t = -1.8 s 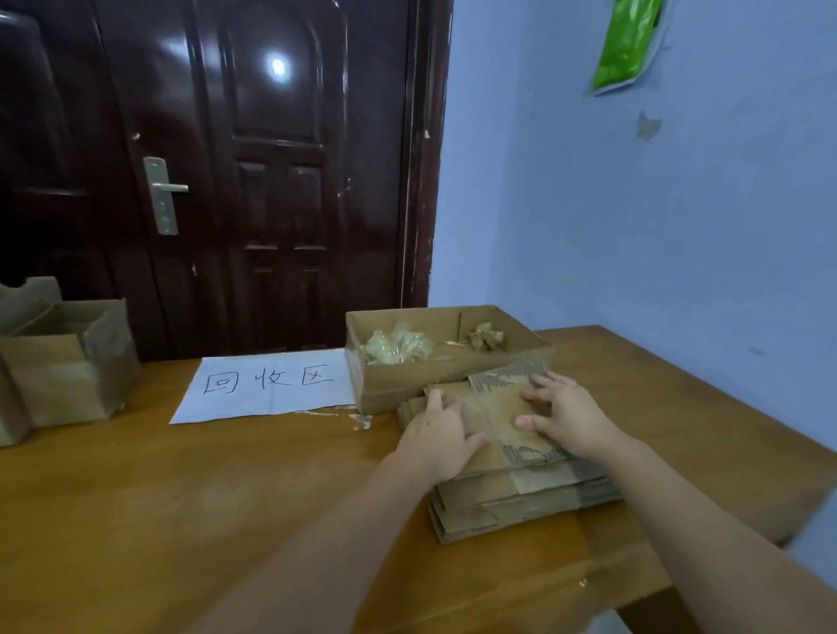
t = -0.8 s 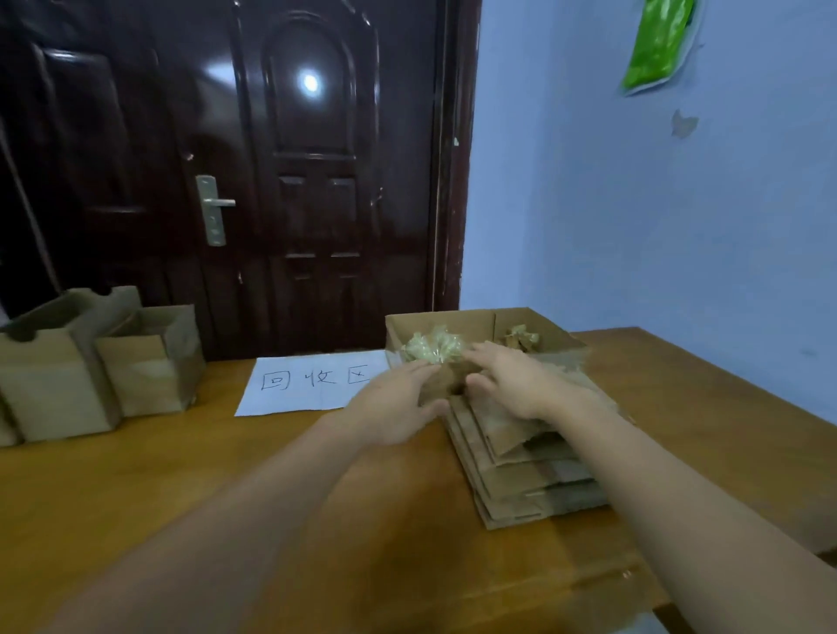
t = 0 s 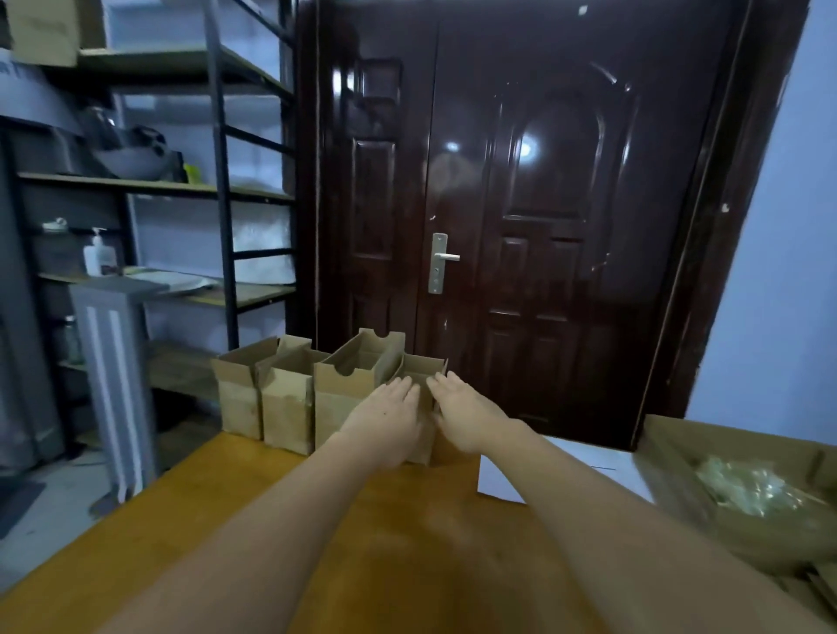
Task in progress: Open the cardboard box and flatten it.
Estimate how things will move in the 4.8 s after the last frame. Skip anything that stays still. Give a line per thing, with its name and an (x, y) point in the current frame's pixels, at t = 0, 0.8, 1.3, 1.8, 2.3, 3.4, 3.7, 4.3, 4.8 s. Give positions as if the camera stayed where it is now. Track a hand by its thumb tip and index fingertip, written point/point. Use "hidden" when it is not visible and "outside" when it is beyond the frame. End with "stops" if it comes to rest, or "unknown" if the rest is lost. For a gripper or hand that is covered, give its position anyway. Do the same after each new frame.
small brown cardboard box: (420, 403) (468, 495) (514, 571) (508, 566) (528, 573) (538, 565) (540, 563) (551, 519) (577, 573)
left hand: (417, 412)/(416, 375) (467, 510)/(480, 478) (510, 543)/(510, 540) (518, 630)/(486, 541) outside/(542, 585) (564, 609)/(496, 488) (529, 622)/(416, 500) (529, 602)/(497, 520) (574, 622)/(510, 482)
right hand: (433, 406)/(431, 374) (505, 522)/(485, 505) (598, 627)/(569, 566) outside/(567, 550) outside/(578, 539) (603, 611)/(617, 524) outside/(697, 545) (628, 628)/(648, 536) (658, 563)/(643, 536)

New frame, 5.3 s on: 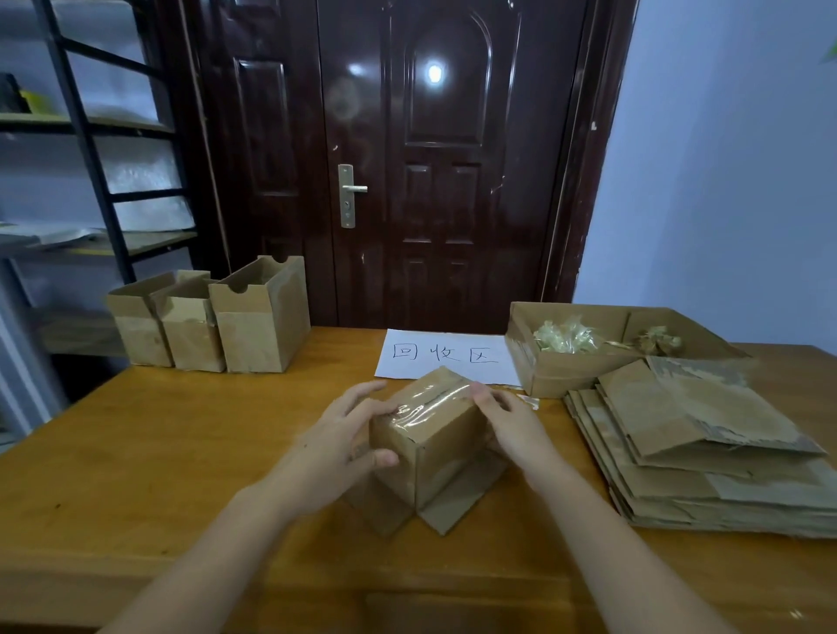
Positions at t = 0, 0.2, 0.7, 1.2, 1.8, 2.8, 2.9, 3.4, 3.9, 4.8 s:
left hand: (398, 456)/(402, 404) (411, 466)/(409, 420) (432, 459)/(415, 407) (442, 475)/(423, 413) (435, 459)/(423, 410) (435, 466)/(423, 448) (433, 462)/(427, 449) (437, 458)/(425, 450) (434, 457)/(422, 447) (453, 456)/(435, 412)
right hand: (475, 379)/(475, 389) (462, 376)/(475, 363) (443, 469)/(433, 413) (440, 465)/(435, 415) (447, 454)/(436, 412) (453, 463)/(441, 403) (453, 464)/(441, 405) (452, 462)/(442, 408) (452, 464)/(440, 414) (456, 465)/(440, 416)

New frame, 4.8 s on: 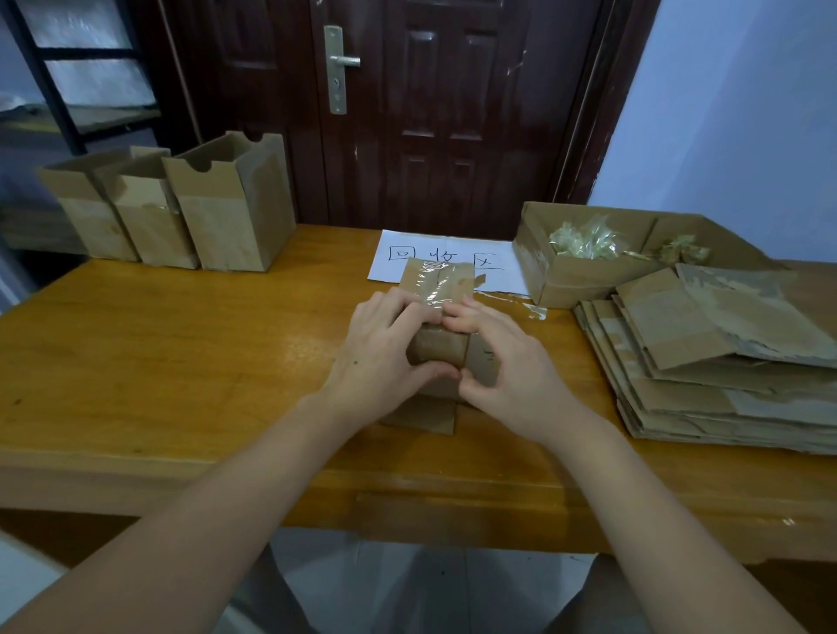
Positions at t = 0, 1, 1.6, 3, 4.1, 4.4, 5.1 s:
left hand: (454, 363)/(435, 315) (437, 362)/(433, 323) (437, 367)/(432, 323) (437, 367)/(427, 361) (414, 348)/(415, 341) (411, 339)/(414, 335) (409, 332)/(421, 316)
right hand: (457, 373)/(442, 321) (464, 365)/(442, 322) (464, 368)/(443, 322) (460, 366)/(443, 322) (432, 347)/(428, 324) (438, 355)/(429, 337) (435, 345)/(421, 320)

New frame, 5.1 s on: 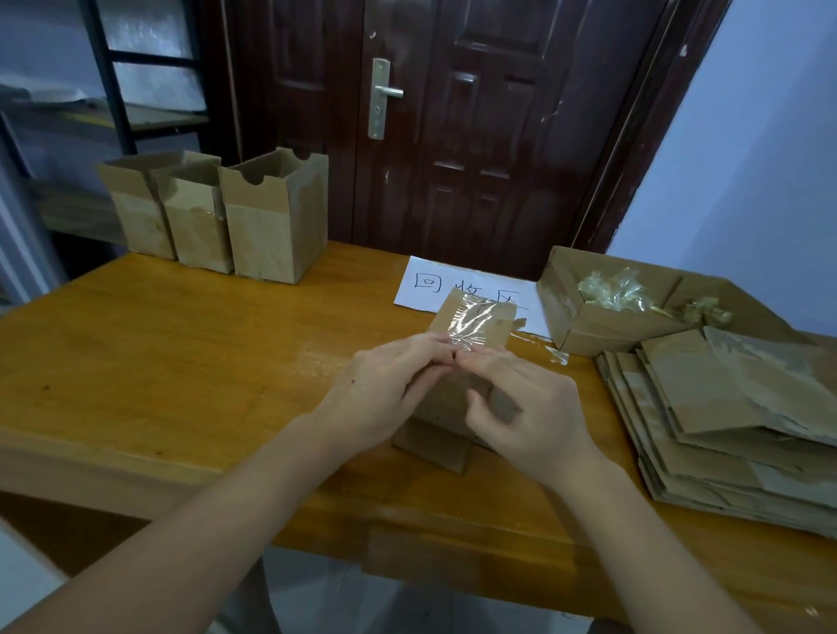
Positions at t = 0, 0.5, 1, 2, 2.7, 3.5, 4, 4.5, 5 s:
small brown cardboard box: (460, 382) (460, 382) (463, 386) (463, 386) (469, 382) (466, 386) (473, 377) (481, 379) (473, 371)
strip of clear packing tape: (468, 328) (474, 329) (472, 327) (474, 326) (462, 326) (452, 318) (481, 314) (474, 322) (499, 317)
left hand: (443, 366)/(455, 351) (449, 353)/(464, 339) (450, 356)/(458, 347) (455, 347)/(454, 333) (475, 400)/(456, 341) (462, 390)/(447, 330) (462, 395)/(447, 347) (483, 369)/(449, 341) (465, 365)/(449, 336)
right hand: (468, 382)/(455, 356) (471, 359)/(466, 346) (464, 371)/(462, 349) (474, 345)/(456, 348) (459, 331)/(451, 321) (447, 318)/(437, 307) (495, 293)/(495, 303) (470, 319)/(472, 328) (507, 315)/(503, 312)

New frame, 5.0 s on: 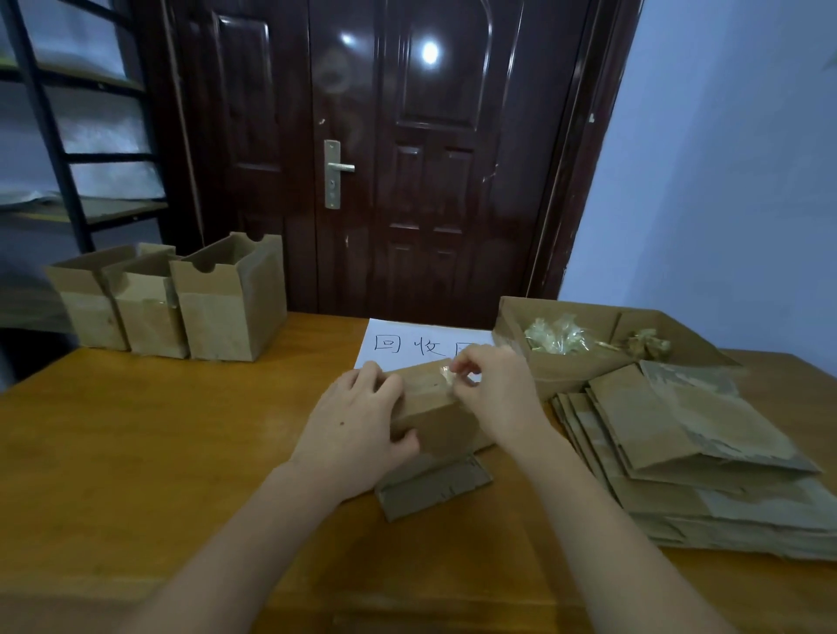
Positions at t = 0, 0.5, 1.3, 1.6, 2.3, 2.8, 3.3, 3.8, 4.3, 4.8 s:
strip of clear packing tape: (447, 376) (441, 372) (457, 378) (456, 374) (472, 373) (471, 380) stops
left hand: (417, 430)/(400, 402) (442, 402)/(414, 389) (438, 404)/(411, 393) (440, 403)/(412, 391) (462, 389)/(449, 361) (452, 392)/(453, 363) (454, 390)/(454, 362) (454, 392)/(453, 367) stops
right hand: (454, 374)/(449, 372) (446, 358)/(443, 369) (435, 371)/(436, 387) (451, 369)/(452, 386) (479, 369)/(472, 385) (477, 381)/(469, 382) (476, 378)/(468, 368) (476, 378)/(471, 370) (472, 380)/(466, 379) (473, 379)/(473, 375)

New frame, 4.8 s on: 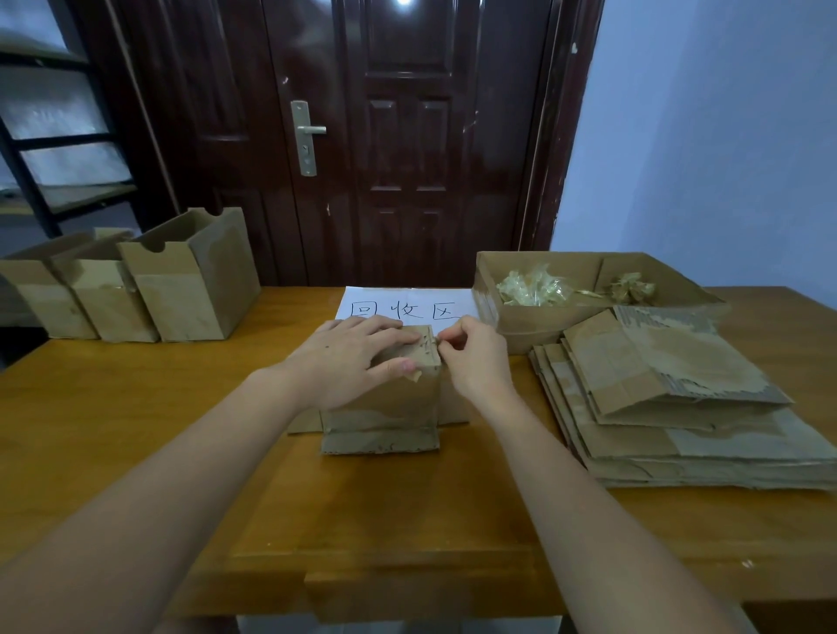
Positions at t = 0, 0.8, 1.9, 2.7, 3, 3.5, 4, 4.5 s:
small brown cardboard box: (381, 393) (388, 394) (388, 393) (369, 396) (370, 390) (370, 380) stops
strip of clear packing tape: (435, 341) (509, 287) hidden hidden hidden hidden hidden hidden
left hand: (415, 357)/(419, 331) (416, 357)/(424, 327) (419, 356)/(403, 336) (361, 376)/(372, 345) (358, 416)/(377, 393) (360, 377)/(354, 311) (366, 390)/(348, 312) (367, 395)/(369, 371)
right hand: (440, 339)/(439, 334) (507, 296)/(497, 293) (433, 345)/(424, 301) (412, 379)/(394, 339) (407, 413)/(384, 389) (409, 409)/(386, 384) (352, 392)/(374, 304) (352, 402)/(381, 316)

